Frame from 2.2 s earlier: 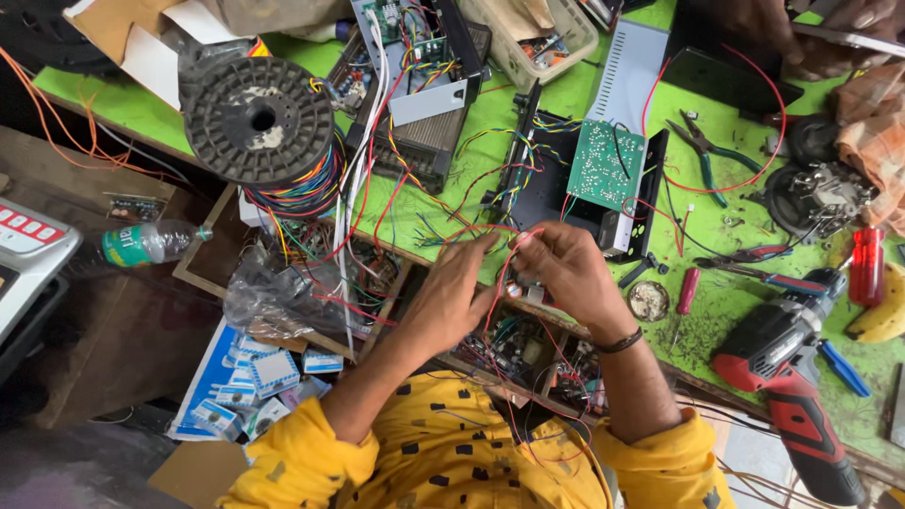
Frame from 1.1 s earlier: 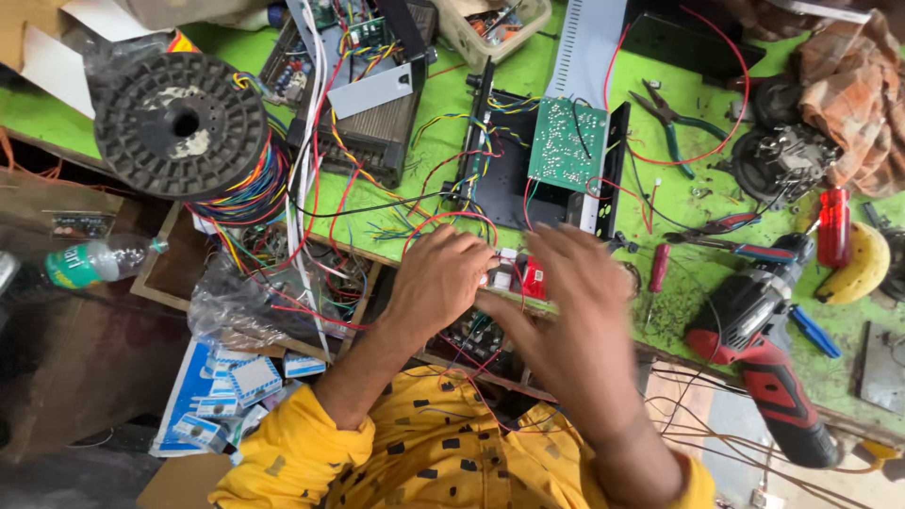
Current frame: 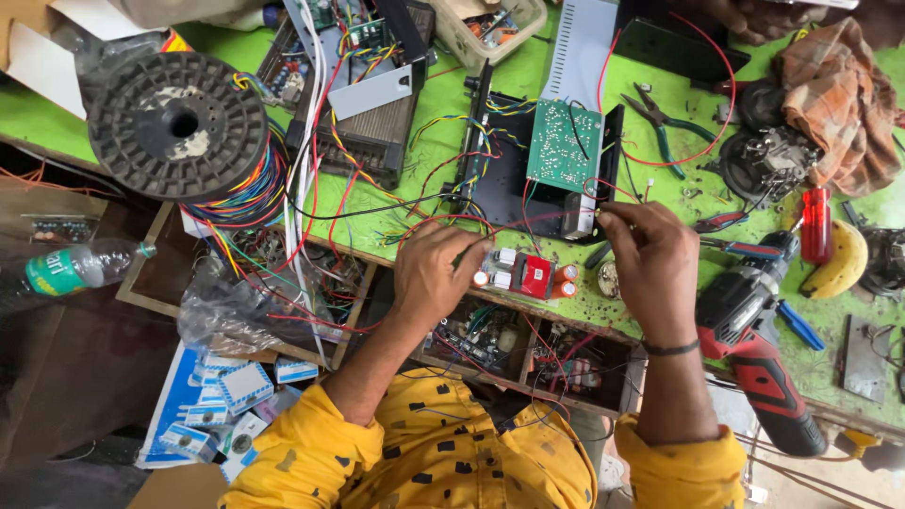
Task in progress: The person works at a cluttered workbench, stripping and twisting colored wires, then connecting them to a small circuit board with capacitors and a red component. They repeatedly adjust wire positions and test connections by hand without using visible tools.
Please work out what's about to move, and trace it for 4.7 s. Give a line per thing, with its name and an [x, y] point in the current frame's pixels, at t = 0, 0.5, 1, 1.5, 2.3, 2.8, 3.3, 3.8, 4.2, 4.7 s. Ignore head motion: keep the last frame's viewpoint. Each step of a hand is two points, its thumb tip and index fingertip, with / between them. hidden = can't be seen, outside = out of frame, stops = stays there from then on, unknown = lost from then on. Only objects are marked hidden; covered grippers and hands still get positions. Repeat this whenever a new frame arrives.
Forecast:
left hand: [486, 245]/[481, 241] [487, 242]/[485, 234] [481, 237]/[479, 226] [450, 229]/[460, 209] [459, 234]/[462, 217] stops

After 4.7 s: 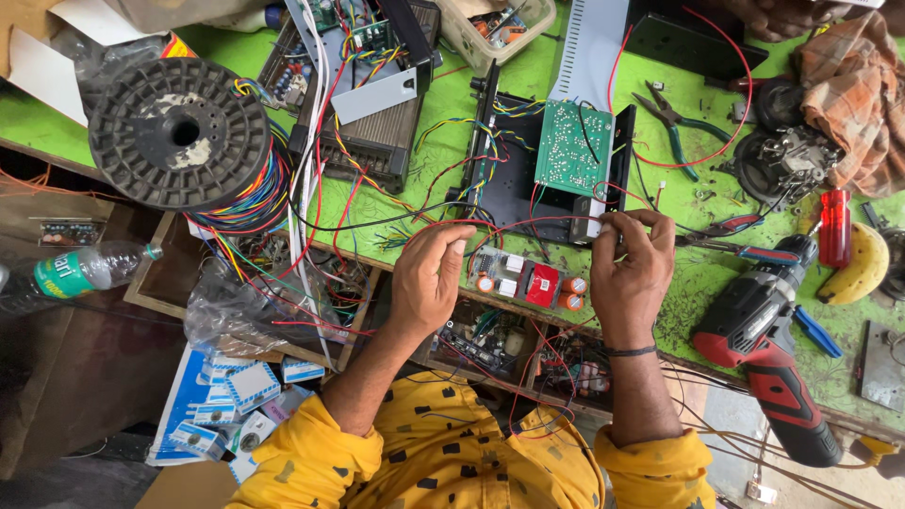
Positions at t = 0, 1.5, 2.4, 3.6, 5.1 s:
small circuit board with red component and capacitors: [527, 281] [527, 281] [527, 281] [527, 281] [517, 319]
thin red and black wire pair: [540, 219] [518, 178] [502, 177] [506, 375] [536, 379]
left hand: [461, 241]/[467, 231] [462, 242]/[469, 227] [467, 246]/[468, 231] [470, 312]/[456, 270] [516, 363]/[497, 272]
right hand: [608, 226]/[606, 217] [581, 172]/[581, 164] [552, 175]/[556, 168] [508, 320]/[534, 245] [555, 352]/[588, 290]

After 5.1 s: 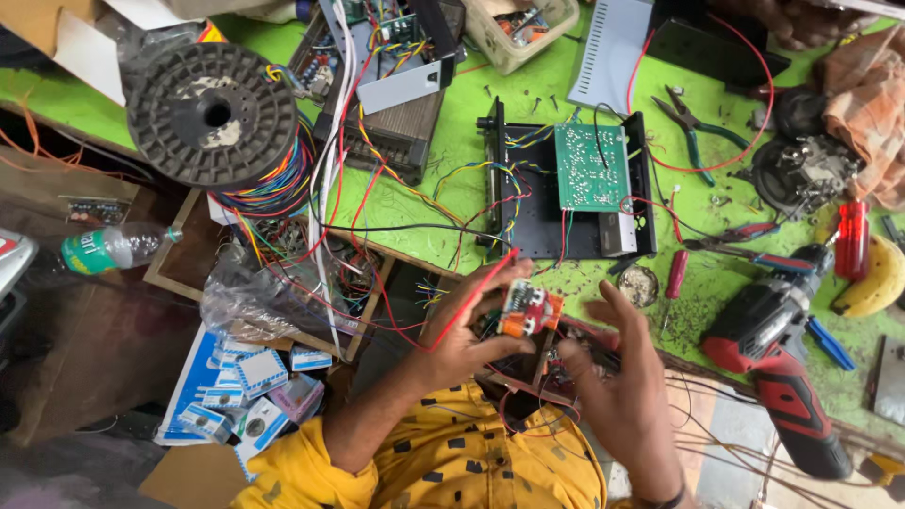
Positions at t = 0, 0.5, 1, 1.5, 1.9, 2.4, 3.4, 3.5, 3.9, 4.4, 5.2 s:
small circuit board with red component and capacitors: [529, 310] [530, 309] [528, 309] [512, 311] [507, 313] [508, 311] [497, 289] [496, 286] [474, 313] [523, 355] [558, 317]
thin red and black wire pair: [544, 370] [572, 325] [542, 363] [539, 358] [540, 318] [533, 294] [560, 252] [556, 251] [565, 358] [562, 425] [607, 373]
left hand: [526, 352]/[512, 262] [536, 350]/[510, 300] [537, 347]/[527, 300] [532, 359]/[528, 281] [525, 361]/[515, 283] [516, 347]/[526, 280] [469, 320]/[456, 255] [467, 316]/[456, 255] [441, 329]/[484, 286] [531, 471]/[585, 390] [598, 402]/[618, 340]
right hand: [565, 342]/[601, 283] [574, 381]/[627, 326] [556, 327]/[559, 316] [545, 360]/[539, 323] [549, 283]/[538, 273] [537, 281]/[532, 269] [651, 247]/[647, 236] [644, 248]/[642, 240] [709, 401]/[715, 396] [544, 425]/[568, 385] [596, 389]/[613, 367]

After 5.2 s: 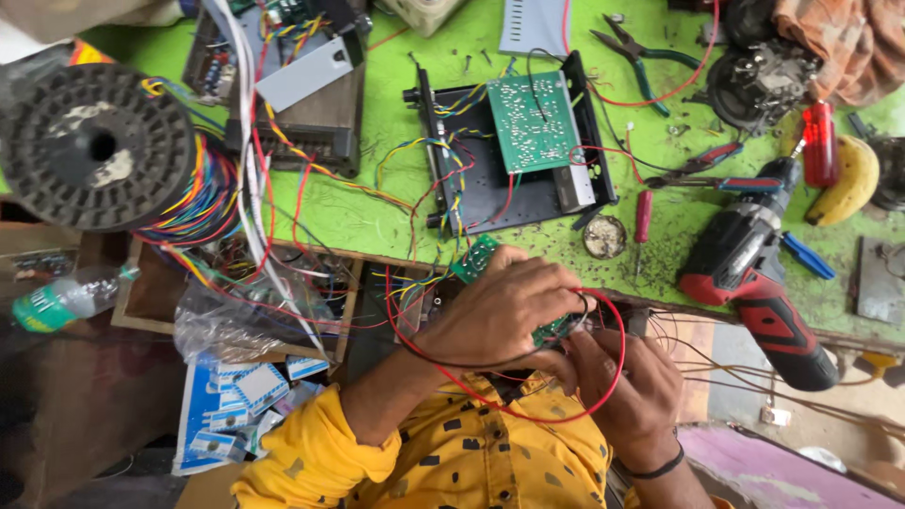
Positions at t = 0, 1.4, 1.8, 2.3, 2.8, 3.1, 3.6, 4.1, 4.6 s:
small circuit board with red component and capacitors: [516, 293] [520, 242] [524, 239] [520, 238] [527, 237] [524, 235] [518, 241] [508, 239] [491, 231]
thin red and black wire pair: [580, 336] [577, 345] [612, 341] [551, 310] [561, 304] [560, 305] [558, 307] [544, 311] [544, 310]
left hand: [569, 373]/[579, 305] [552, 318]/[543, 308] [555, 310]/[550, 300] [550, 306]/[546, 293] [556, 301]/[553, 292] [552, 303]/[550, 298] [548, 310]/[550, 305] [535, 308]/[552, 278] [508, 313]/[491, 307]
right hand: [568, 357]/[579, 334] [630, 404]/[609, 383] [801, 422]/[842, 417] [559, 310]/[561, 308] [567, 304]/[562, 309] [564, 313]/[564, 312] [560, 308]/[551, 323] [548, 315]/[536, 329] [552, 317]/[539, 327]

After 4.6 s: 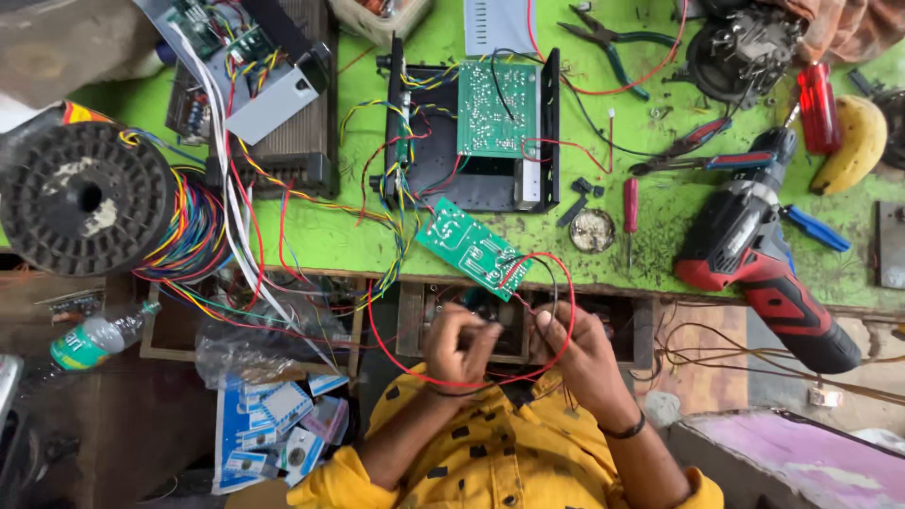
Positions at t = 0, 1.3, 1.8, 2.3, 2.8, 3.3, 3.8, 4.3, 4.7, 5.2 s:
thin red and black wire pair: [534, 311] [565, 341] [537, 317] [524, 297] [520, 294] [530, 311] [528, 311] [519, 324] [514, 323] [520, 316]
left hand: [498, 317]/[481, 313] [505, 295]/[511, 298] [502, 294]/[509, 295] [513, 287]/[525, 291] [513, 282]/[528, 289] [498, 321]/[520, 302] [508, 316]/[520, 302] [506, 320]/[514, 309] [485, 330]/[488, 309] [516, 319]/[518, 316]
right hand: [543, 318]/[531, 328] [630, 369]/[646, 364] [566, 360]/[584, 330] [533, 314]/[532, 297] [534, 314]/[528, 296] [543, 313]/[533, 309] [537, 314]/[544, 324] [526, 354]/[532, 323] [530, 320]/[522, 332] [531, 319]/[526, 329]

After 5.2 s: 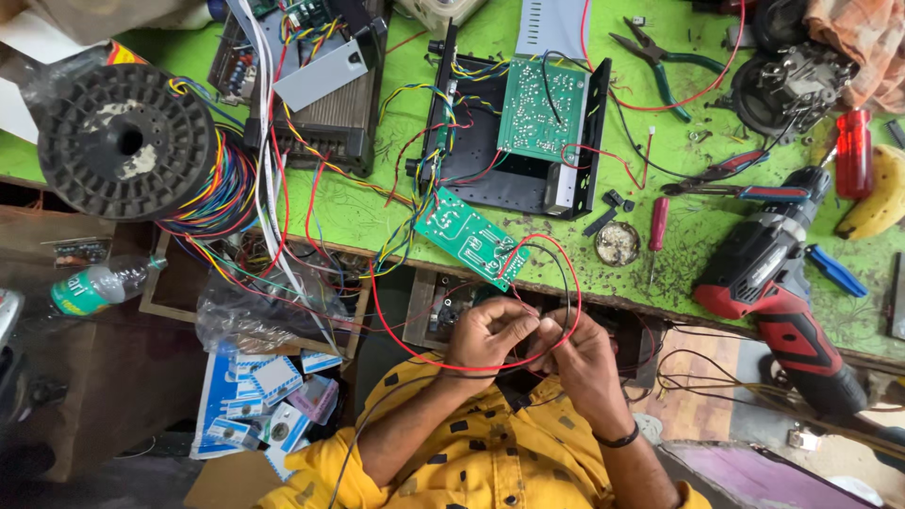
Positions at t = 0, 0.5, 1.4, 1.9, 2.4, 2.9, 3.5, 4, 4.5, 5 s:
thin red and black wire pair: [536, 318] [539, 341] [527, 335] [527, 321] [532, 328] [521, 335] [537, 332] [535, 344] [537, 343] [542, 339]
left hand: [532, 321]/[534, 318] [514, 303]/[516, 307] [518, 315]/[517, 320] [521, 315]/[524, 321] [526, 302]/[520, 262] [492, 309]/[507, 282] [512, 328]/[521, 320] [533, 338]/[541, 321] [534, 334]/[532, 329] [525, 327]/[526, 327]
right hand: [546, 322]/[539, 332] [586, 392]/[567, 399] [531, 359]/[542, 336] [532, 337]/[532, 322] [536, 333]/[530, 318] [537, 330]/[526, 328] [545, 342]/[546, 336] [549, 325]/[537, 329] [537, 346]/[539, 341] [555, 344]/[554, 359]

